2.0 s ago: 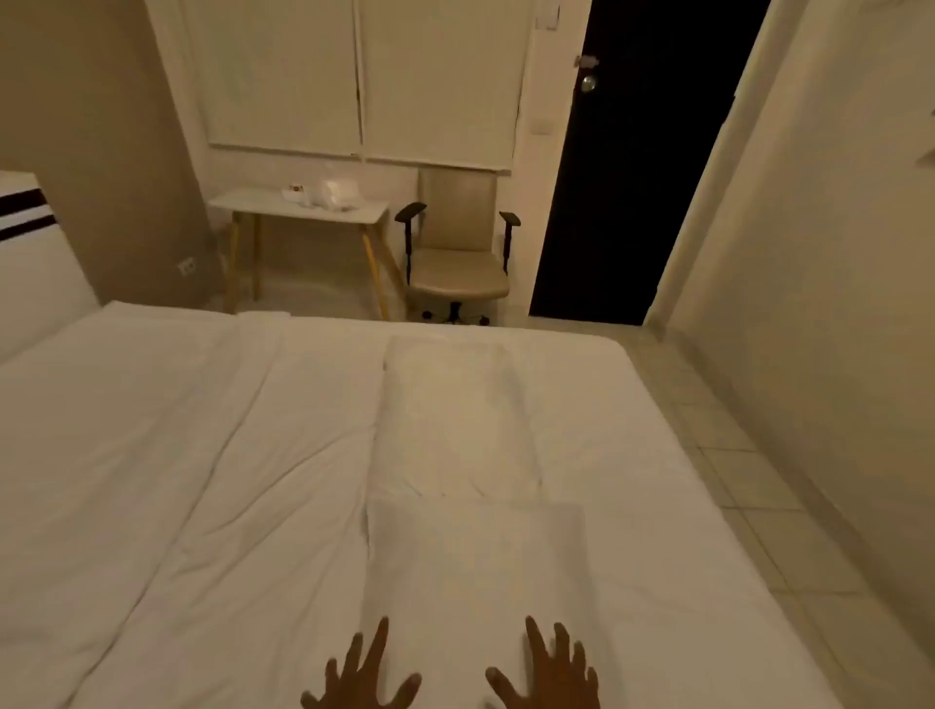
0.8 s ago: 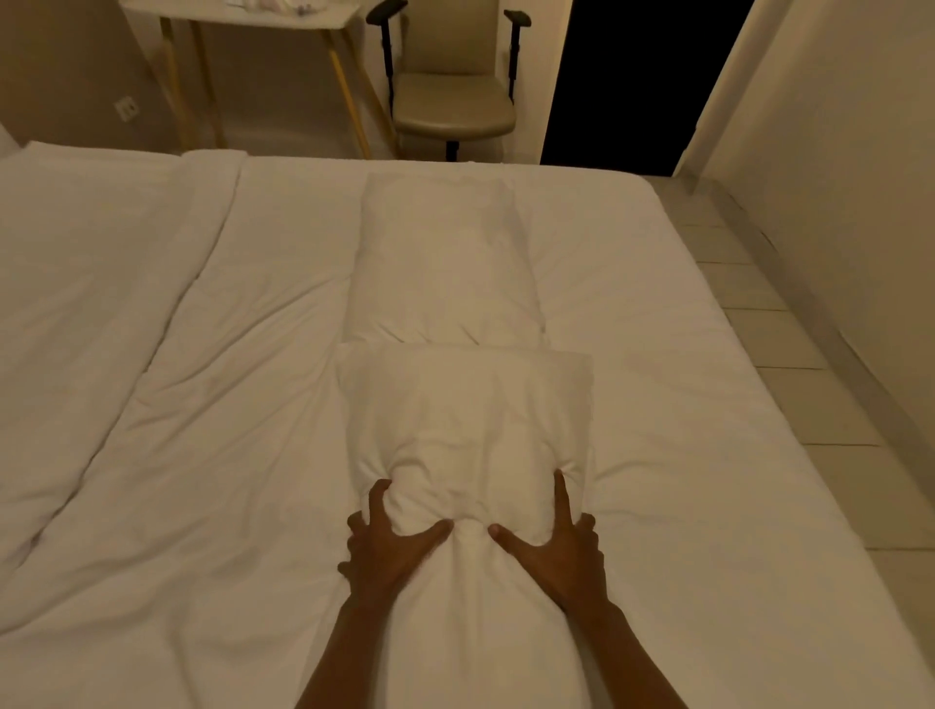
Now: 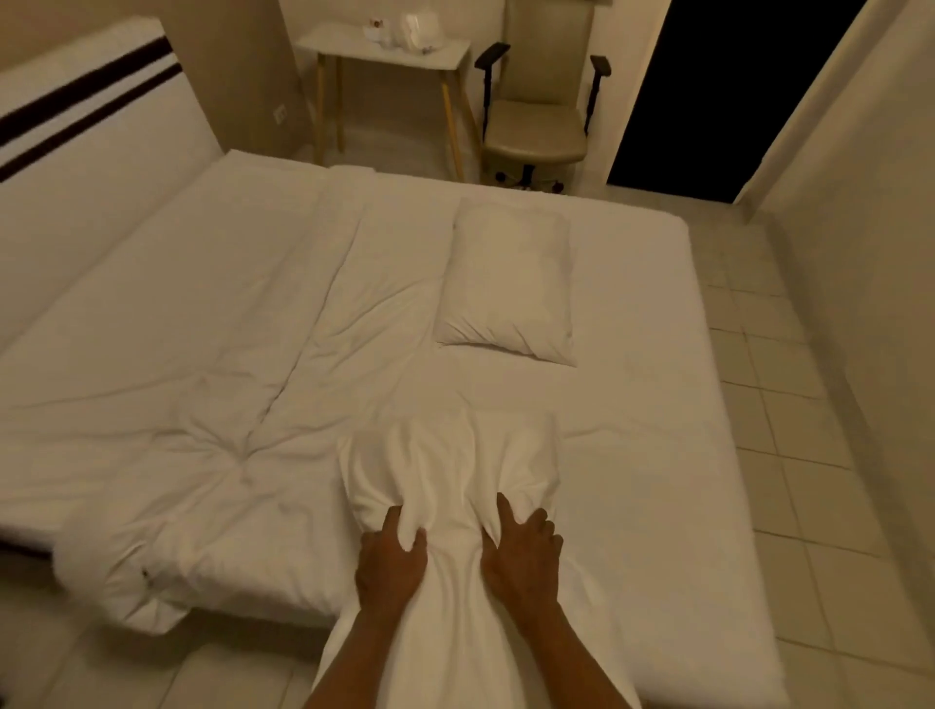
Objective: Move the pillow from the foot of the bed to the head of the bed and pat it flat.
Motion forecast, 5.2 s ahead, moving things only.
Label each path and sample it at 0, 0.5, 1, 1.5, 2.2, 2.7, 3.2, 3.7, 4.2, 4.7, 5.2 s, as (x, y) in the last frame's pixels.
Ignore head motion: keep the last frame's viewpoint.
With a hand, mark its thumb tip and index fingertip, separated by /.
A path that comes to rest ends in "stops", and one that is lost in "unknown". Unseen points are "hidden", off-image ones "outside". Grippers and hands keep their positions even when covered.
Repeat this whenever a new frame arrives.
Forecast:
white pillow: (456, 563) (357, 621) outside outside (1, 531) outside outside (40, 282) (125, 302) stops
left hand: (423, 529)/(398, 508) (302, 594)/(281, 563) outside/(46, 706) outside outside outside outside (10, 240)/(13, 237) (101, 275)/(88, 265) stops
right hand: (490, 529)/(505, 492) (398, 585)/(408, 524) outside/(203, 636) (53, 676)/(76, 609) (28, 491)/(49, 454) outside/(2, 362) outside (55, 254)/(82, 245) (143, 280)/(168, 275) (131, 273)/(157, 261) (112, 246)/(123, 227)

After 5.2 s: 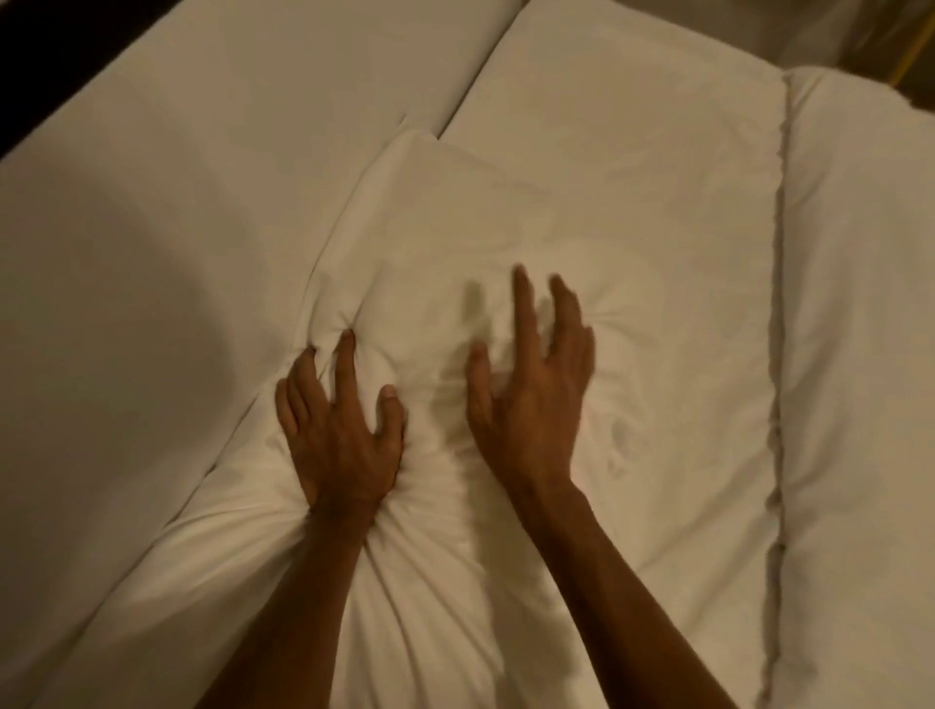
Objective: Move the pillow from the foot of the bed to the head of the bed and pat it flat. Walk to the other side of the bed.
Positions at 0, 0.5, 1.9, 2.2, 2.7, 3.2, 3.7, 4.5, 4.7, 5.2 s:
white pillow: (424, 439) (433, 424) (427, 479) stops
left hand: (380, 383)/(339, 337) (379, 391)/(352, 351) (434, 395)/(440, 332) (322, 459)/(294, 405) (306, 643)/(299, 544) unknown
right hand: (482, 338)/(531, 275) (551, 304)/(591, 266) (519, 400)/(564, 345) (572, 448)/(624, 406) (444, 621)/(514, 538) outside unknown

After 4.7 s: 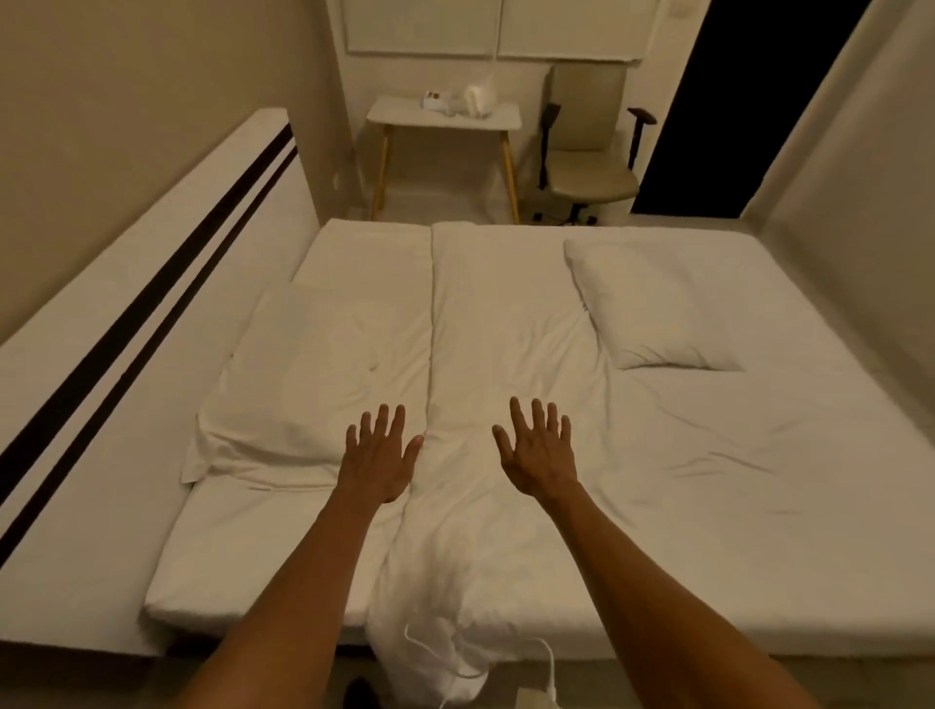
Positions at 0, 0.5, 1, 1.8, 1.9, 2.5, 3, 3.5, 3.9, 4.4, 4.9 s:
left hand: (417, 436)/(399, 406) (647, 463)/(627, 422) outside outside outside outside outside outside outside outside outside
right hand: (499, 428)/(518, 398) (762, 490)/(787, 468) outside outside outside outside outside outside outside outside outside

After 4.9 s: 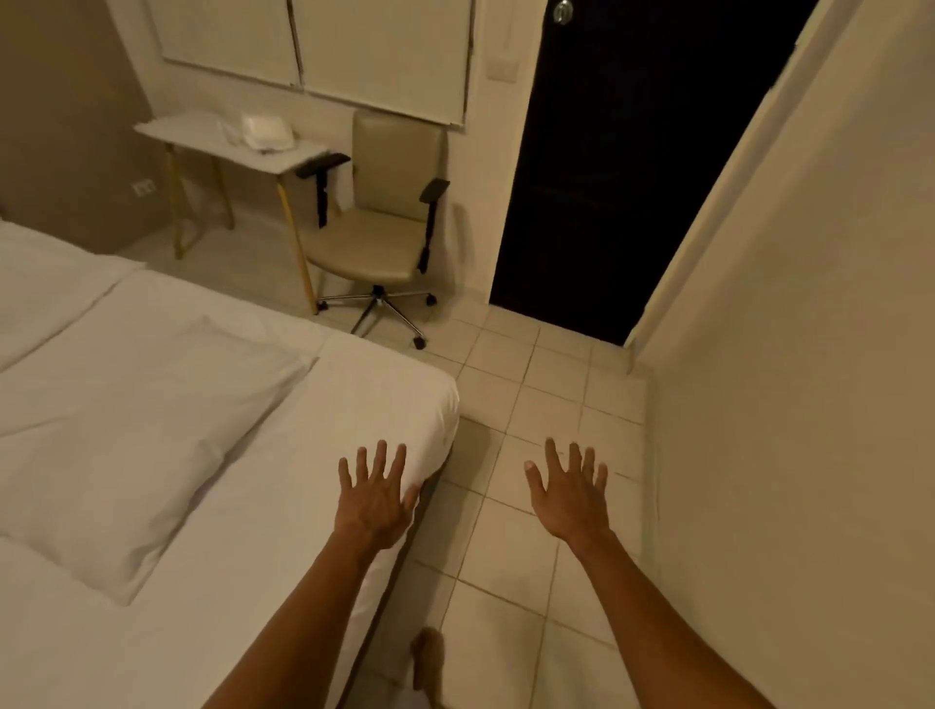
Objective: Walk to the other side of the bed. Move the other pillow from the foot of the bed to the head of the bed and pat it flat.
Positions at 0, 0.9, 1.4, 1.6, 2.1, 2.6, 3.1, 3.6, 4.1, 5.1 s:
left hand: (418, 478)/(400, 440) (422, 282)/(400, 271) (368, 265)/(341, 262) (358, 244)/(321, 267) (358, 247)/(333, 253) (344, 242)/(319, 250) (283, 253)/(256, 264) (240, 283)/(217, 299) (201, 310)/(185, 330) (175, 392)/(174, 436)
right hand: (531, 463)/(553, 438) (481, 259)/(486, 248) (416, 228)/(412, 219) (383, 222)/(374, 214) (360, 212)/(344, 210) (340, 209)/(320, 207) (279, 211)/(257, 206) (212, 238)/(187, 237) (162, 275)/(137, 280) (144, 383)/(103, 390)

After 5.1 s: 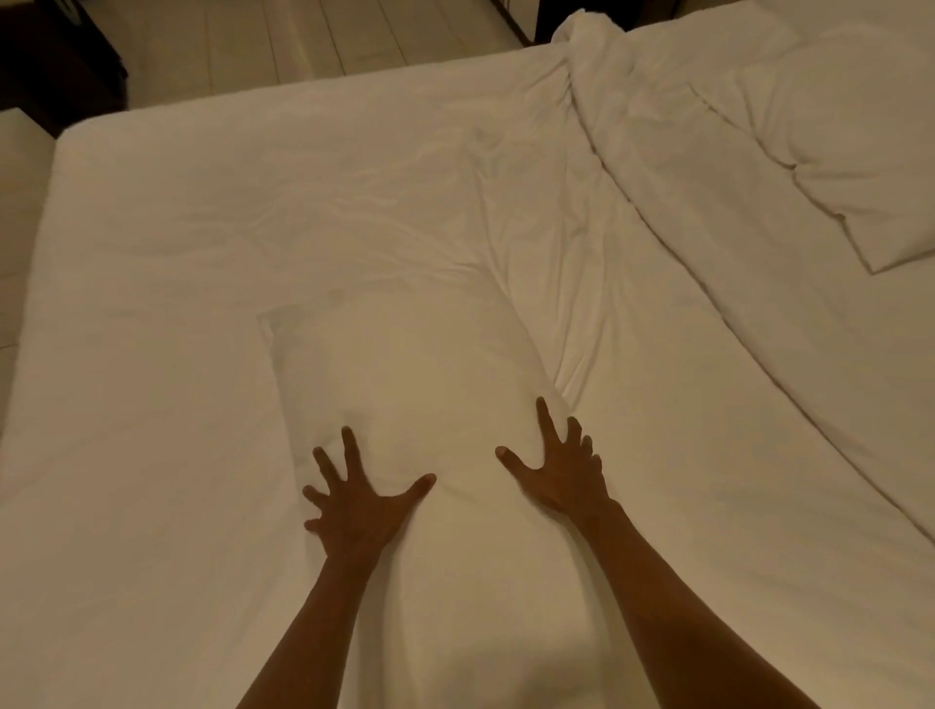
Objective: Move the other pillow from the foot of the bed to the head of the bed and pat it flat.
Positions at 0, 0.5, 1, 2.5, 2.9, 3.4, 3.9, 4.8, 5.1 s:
white pillow: (453, 490) (439, 463) (442, 465) outside outside outside outside outside outside
left hand: (434, 479)/(345, 431) (416, 433)/(316, 417) (425, 448)/(356, 434) unknown
right hand: (500, 449)/(544, 400) (454, 421)/(507, 356) (445, 446)/(474, 385) unknown

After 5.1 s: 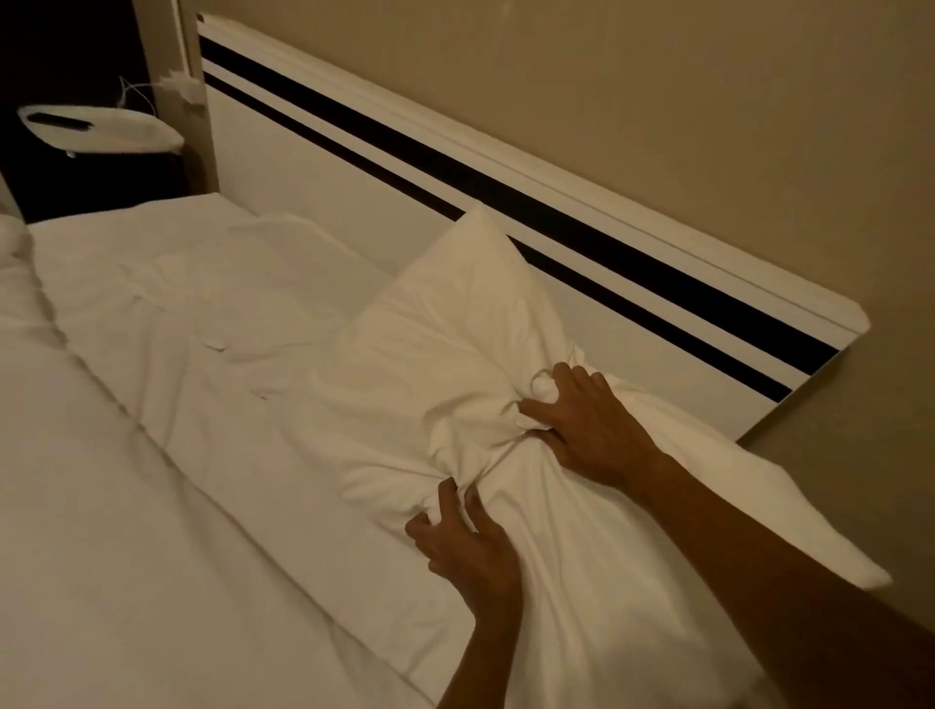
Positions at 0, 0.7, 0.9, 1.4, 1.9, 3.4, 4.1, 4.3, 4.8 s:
white pillow: (526, 468) (510, 481) (510, 486) (509, 510) stops
left hand: (468, 489)/(453, 479) (490, 534)/(465, 508) (489, 544)/(466, 509) (452, 450)/(448, 461) (464, 449)/(468, 421) (479, 483)/(493, 454) (381, 458)/(388, 420) (370, 437)/(385, 401) (443, 417)/(446, 390)
right hand: (537, 423)/(527, 407) (530, 422)/(507, 414) (527, 430)/(523, 414) (541, 458)/(562, 431) (574, 495)/(609, 480) (552, 572)/(594, 547) (529, 547)/(555, 513) (530, 520)/(567, 501) (552, 492)/(585, 475)

